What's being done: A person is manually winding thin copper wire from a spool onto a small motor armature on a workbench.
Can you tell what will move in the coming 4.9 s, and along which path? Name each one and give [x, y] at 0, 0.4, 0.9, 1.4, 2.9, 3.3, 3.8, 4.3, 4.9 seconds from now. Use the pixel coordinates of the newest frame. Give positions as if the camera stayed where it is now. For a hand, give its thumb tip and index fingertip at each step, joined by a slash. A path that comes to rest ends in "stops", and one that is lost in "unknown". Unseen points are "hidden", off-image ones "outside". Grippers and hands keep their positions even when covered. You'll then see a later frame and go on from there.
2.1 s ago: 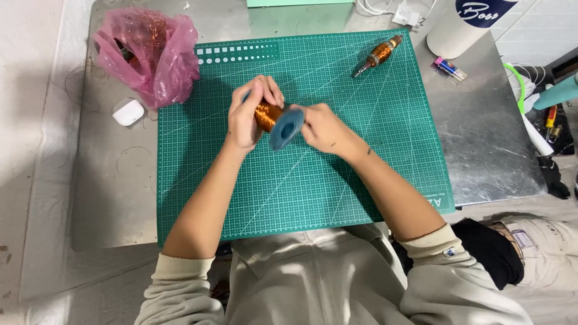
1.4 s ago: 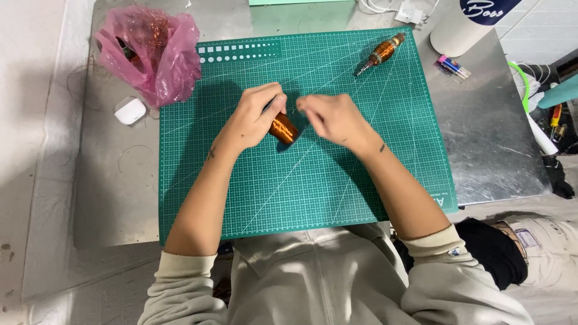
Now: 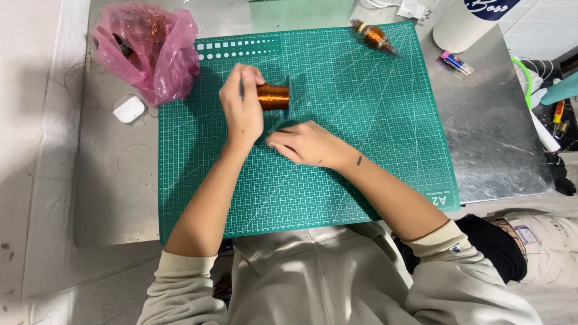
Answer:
blue spool of copper wire: [269, 97] [284, 125] [258, 95] [273, 98] [276, 107] [279, 109] [268, 103] [286, 122] [275, 112]
copper-wound motor armature: [374, 37] [376, 38] [377, 37] [378, 37] [371, 40] [366, 44] [361, 61] [369, 108] [372, 116]
left hand: [247, 68]/[259, 87] [285, 90]/[287, 111] [225, 65]/[250, 86] [260, 73]/[264, 84] [245, 77]/[269, 95] [277, 84]/[278, 96] [242, 70]/[263, 92] [279, 86]/[286, 109] [270, 84]/[272, 100]
right hand: [275, 139]/[269, 147] [310, 97]/[299, 102] [283, 127]/[273, 133] [290, 126]/[286, 131] [279, 123]/[278, 135] [290, 127]/[283, 139] [277, 133]/[267, 141] [308, 92]/[298, 102] [297, 111]/[286, 117]

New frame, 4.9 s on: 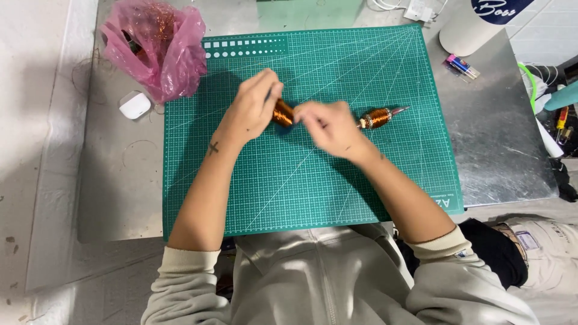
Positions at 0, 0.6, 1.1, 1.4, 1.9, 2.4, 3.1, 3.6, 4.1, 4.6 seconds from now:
blue spool of copper wire: [281, 111] [269, 96] [292, 121] [269, 97] [284, 122] [267, 94] [283, 120] [275, 96] [283, 131] [280, 113]
copper-wound motor armature: [378, 117] [379, 116] [379, 116] [379, 116] [380, 114] [373, 111] [367, 106] stops
left hand: [278, 83]/[279, 99] [244, 66]/[255, 86] [291, 88]/[296, 101] [240, 69]/[264, 84] [283, 86]/[285, 108] [239, 66]/[253, 88] [268, 81]/[280, 104] [265, 68]/[261, 83] [294, 95]/[287, 118] [257, 71]/[270, 98]
right hand: [304, 111]/[292, 117] [276, 139]/[271, 150] [319, 93]/[308, 100] [276, 138]/[270, 148] [317, 98]/[306, 108] [288, 125]/[280, 136] [299, 114]/[291, 126] [281, 137]/[279, 146] [302, 112]/[292, 119] [298, 103]/[294, 112]

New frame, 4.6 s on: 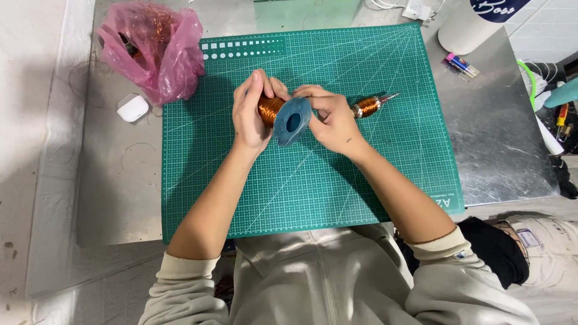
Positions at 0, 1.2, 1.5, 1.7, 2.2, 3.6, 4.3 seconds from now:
blue spool of copper wire: [278, 115] [284, 97] [287, 98] [286, 99] [287, 98] [231, 78] [153, 64]
left hand: [255, 73]/[268, 99] [283, 103]/[274, 86] [296, 105]/[284, 73] [294, 112]/[290, 74] [294, 112]/[293, 95] [243, 64]/[233, 59] [164, 47]/[137, 43]
right hand: [296, 105]/[292, 114] [293, 120]/[285, 117] [300, 110]/[294, 115] [300, 110]/[294, 113] [303, 105]/[297, 112] [320, 81]/[315, 80] [336, 73]/[330, 69]

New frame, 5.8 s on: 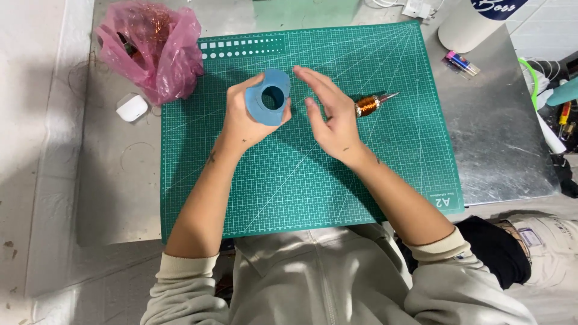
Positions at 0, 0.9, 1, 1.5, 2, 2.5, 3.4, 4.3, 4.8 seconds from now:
blue spool of copper wire: [269, 99] [270, 98] [272, 100] [273, 109] [263, 103] [270, 110] [258, 101] [261, 105] [256, 99]
left hand: [288, 96]/[278, 106] [292, 110]/[291, 97] [293, 112]/[293, 101] [292, 118]/[294, 116] [287, 106]/[288, 106] [289, 115]/[293, 115] [279, 103]/[282, 102] [288, 107]/[293, 108] [277, 100]/[280, 101]
right hand: [311, 96]/[299, 71] [301, 103]/[301, 102] [303, 103]/[303, 102] [299, 112]/[301, 112] [308, 101]/[304, 102] [301, 105]/[296, 111] [298, 108]/[296, 107] [296, 109]/[296, 110] [296, 114]/[292, 111]

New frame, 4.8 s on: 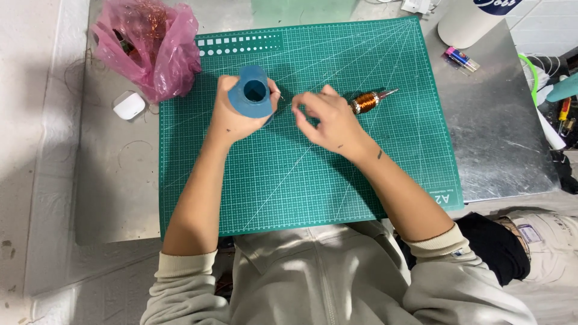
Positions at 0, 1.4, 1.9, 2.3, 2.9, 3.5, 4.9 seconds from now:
blue spool of copper wire: [254, 96] [269, 104] [264, 95] [265, 94] [274, 98] [284, 99] [285, 125]
left hand: [275, 97]/[278, 98] [283, 110]/[268, 117] [281, 106]/[282, 106] [288, 109]/[267, 84] [278, 111]/[277, 73] [294, 94]/[281, 78] [287, 95]/[289, 108]
right hand: [294, 111]/[290, 108] [292, 108]/[283, 90] [298, 116]/[285, 85] [288, 110]/[288, 105] [298, 101]/[296, 98] [299, 101]/[297, 97] [313, 92]/[302, 99]

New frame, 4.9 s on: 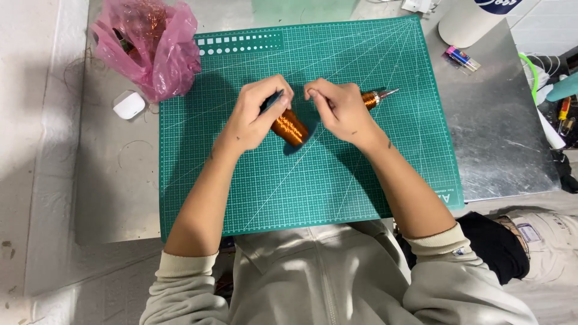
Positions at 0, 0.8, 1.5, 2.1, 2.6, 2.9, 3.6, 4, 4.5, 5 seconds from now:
blue spool of copper wire: [287, 125] [274, 117] [273, 107] [281, 120] [280, 92] [278, 122] [285, 121] [276, 100] [269, 89] [267, 98]
copper-wound motor armature: [369, 99] [369, 99] [364, 105] [349, 93] [335, 58] [348, 54] [357, 69] [357, 70] [362, 79] [362, 77]
left hand: [289, 94]/[291, 107] [269, 86]/[275, 99] [263, 74]/[272, 91] [285, 88]/[283, 104] [270, 69]/[267, 80] [285, 95]/[273, 106] [288, 90]/[289, 103] [266, 74]/[271, 85] [248, 61]/[255, 73] [250, 65]/[260, 82]
right hand: [315, 91]/[304, 98] [288, 110]/[284, 122] [277, 121]/[275, 136] [300, 98]/[292, 108] [285, 120]/[278, 121] [305, 98]/[291, 104] [308, 93]/[298, 103] [289, 125]/[277, 134] [272, 141]/[269, 148] [276, 127]/[269, 137]

